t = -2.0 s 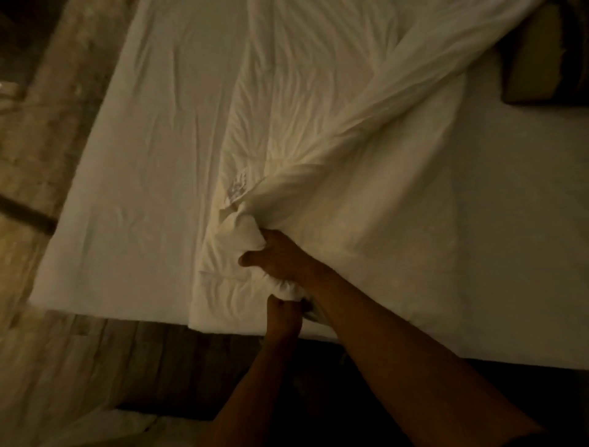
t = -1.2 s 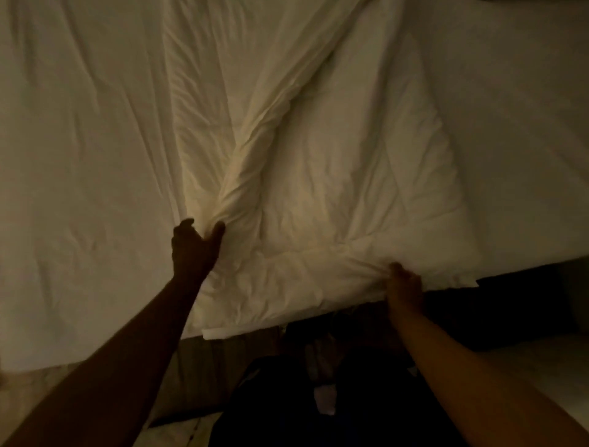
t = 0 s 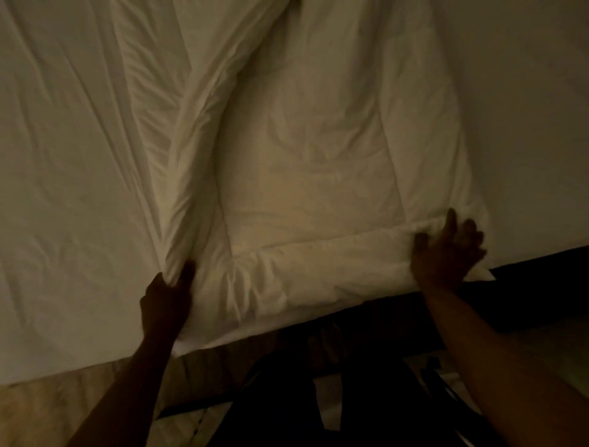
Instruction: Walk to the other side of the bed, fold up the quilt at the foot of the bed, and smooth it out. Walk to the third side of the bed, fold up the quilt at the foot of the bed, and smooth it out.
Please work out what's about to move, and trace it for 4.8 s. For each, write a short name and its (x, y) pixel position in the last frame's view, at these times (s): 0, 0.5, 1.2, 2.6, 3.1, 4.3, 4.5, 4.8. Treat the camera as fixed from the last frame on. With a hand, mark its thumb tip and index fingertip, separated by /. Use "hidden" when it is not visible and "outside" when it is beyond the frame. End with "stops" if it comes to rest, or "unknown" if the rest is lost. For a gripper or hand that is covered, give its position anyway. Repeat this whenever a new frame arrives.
white quilt: (299, 134) (292, 119) (299, 59) (298, 112) (284, 98) stops
left hand: (188, 260)/(173, 272) (199, 244)/(155, 243) (229, 56)/(215, 41) (207, 284)/(172, 271) (254, 373)/(249, 373) outside outside outside
right hand: (424, 236)/(455, 218) (408, 217)/(435, 195) outside (362, 238)/(370, 207) (404, 292)/(415, 295) unknown

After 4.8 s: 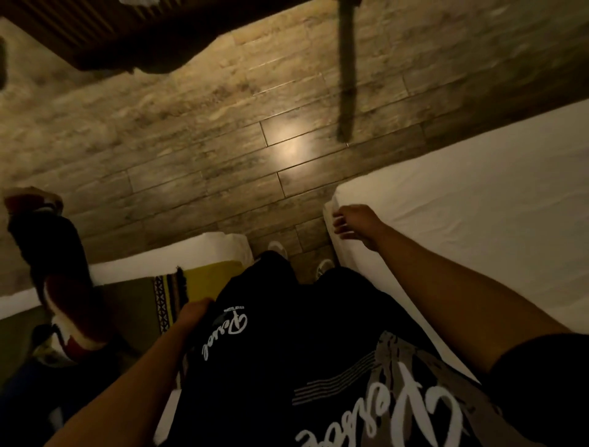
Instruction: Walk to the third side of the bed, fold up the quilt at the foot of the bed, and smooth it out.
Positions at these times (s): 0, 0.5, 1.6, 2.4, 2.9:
left hand: (209, 301)/(207, 304) (222, 128)/(224, 138) outside outside outside
right hand: (339, 212)/(333, 220) (354, 168)/(349, 176) outside/(549, 2) outside outside

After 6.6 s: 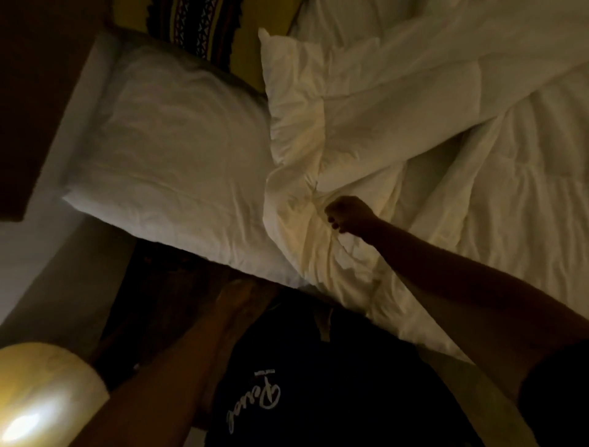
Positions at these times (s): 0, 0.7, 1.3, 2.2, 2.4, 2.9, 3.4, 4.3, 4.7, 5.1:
white quilt: (451, 147) (369, 137) (478, 148) outside outside outside outside (536, 127) (558, 131) (560, 168)
left hand: (251, 279)/(250, 287) (301, 187)/(300, 190) (341, 223)/(338, 225) (510, 346)/(495, 312) (539, 386)/(510, 336) (477, 390)/(462, 359) (497, 336)/(477, 325) (584, 205)/(575, 173) (574, 235)/(562, 206) (532, 305)/(521, 271)
right hand: (328, 212)/(328, 218) (284, 131)/(304, 109) (358, 152)/(359, 141) outside outside (557, 410)/(555, 398) (564, 371)/(569, 386) outside outside outside

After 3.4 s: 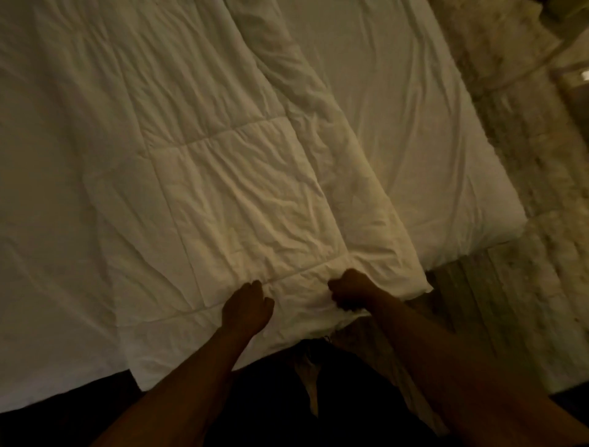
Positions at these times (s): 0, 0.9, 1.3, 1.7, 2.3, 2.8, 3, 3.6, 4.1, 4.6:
white quilt: (221, 138) (214, 98) (222, 94) (218, 126) (224, 161) (233, 183) (233, 183) (218, 182) (218, 197) (244, 214)
left hand: (269, 293)/(259, 292) (284, 135)/(261, 116) (292, 163)/(271, 146) (296, 241)/(275, 218) (253, 353)/(236, 330) (194, 366)/(171, 333) (173, 365)/(155, 330) (186, 372)/(150, 350) (165, 382)/(148, 377) (239, 341)/(240, 328)
right hand: (331, 284)/(337, 295) (289, 57)/(305, 64) (320, 76)/(331, 86) (333, 185)/(358, 185) (374, 255)/(394, 259) (275, 312)/(269, 281) (262, 317)/(249, 288) (255, 319)/(244, 292) (288, 333)/(291, 332) (326, 302)/(318, 302)

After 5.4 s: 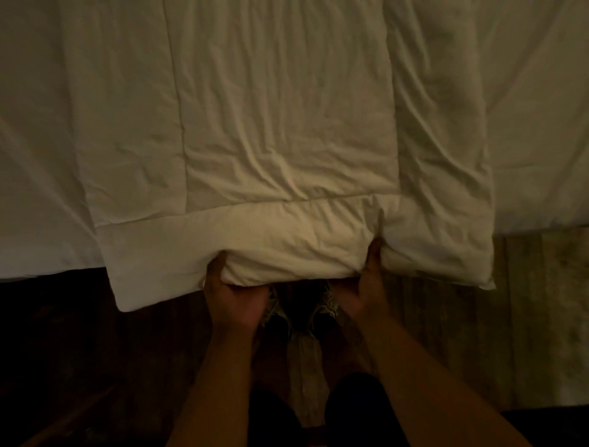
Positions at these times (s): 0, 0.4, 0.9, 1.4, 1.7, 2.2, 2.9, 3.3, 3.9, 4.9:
white quilt: (285, 101) (283, 92) (277, 55) (247, 49) (235, 200) (285, 410) outside outside (210, 216) outside
left hand: (230, 250)/(237, 231) (181, 244)/(191, 234) (179, 269)/(188, 259) (120, 386)/(144, 357) outside outside outside outside outside outside
right hand: (374, 237)/(348, 233) (390, 221)/(371, 214) (402, 253)/(395, 239) (422, 390)/(409, 355) outside outside outside outside outside outside

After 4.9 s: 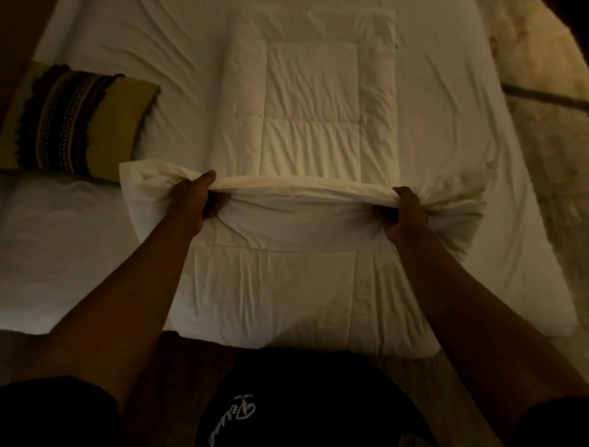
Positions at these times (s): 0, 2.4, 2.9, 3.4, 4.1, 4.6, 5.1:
white quilt: (308, 189) hidden (312, 217) (314, 214) (297, 254) (307, 330) (306, 403)

